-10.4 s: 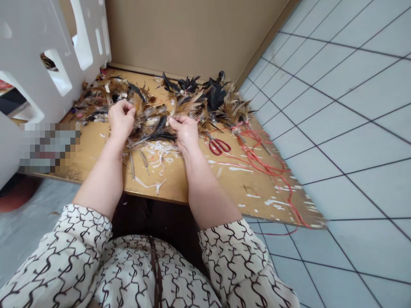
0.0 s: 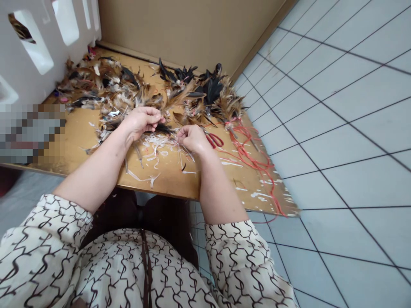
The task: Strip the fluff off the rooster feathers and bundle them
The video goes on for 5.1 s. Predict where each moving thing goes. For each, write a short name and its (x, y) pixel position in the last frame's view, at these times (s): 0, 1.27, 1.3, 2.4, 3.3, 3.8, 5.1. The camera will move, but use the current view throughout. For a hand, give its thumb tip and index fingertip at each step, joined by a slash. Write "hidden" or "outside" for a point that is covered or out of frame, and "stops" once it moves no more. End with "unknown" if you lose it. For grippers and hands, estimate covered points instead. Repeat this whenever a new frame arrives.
bunch of brown rooster feathers: (174, 98) (171, 91) (171, 91) (172, 96) (185, 117) (181, 118) (178, 137)
thin white tying string: (172, 129) (164, 126) (164, 126) (164, 123) (169, 126) (166, 126) (169, 131)
left hand: (163, 118)/(159, 118) (160, 114)/(156, 112) (158, 113)/(155, 111) (164, 115)/(158, 114) (167, 125)/(167, 124) (159, 124)/(161, 126) (159, 133)/(164, 133)
right hand: (177, 140)/(176, 141) (173, 131)/(175, 132) (174, 131)/(176, 132) (163, 122)/(163, 129) (167, 125)/(165, 134) (166, 127)/(164, 133) (169, 129)/(170, 135)

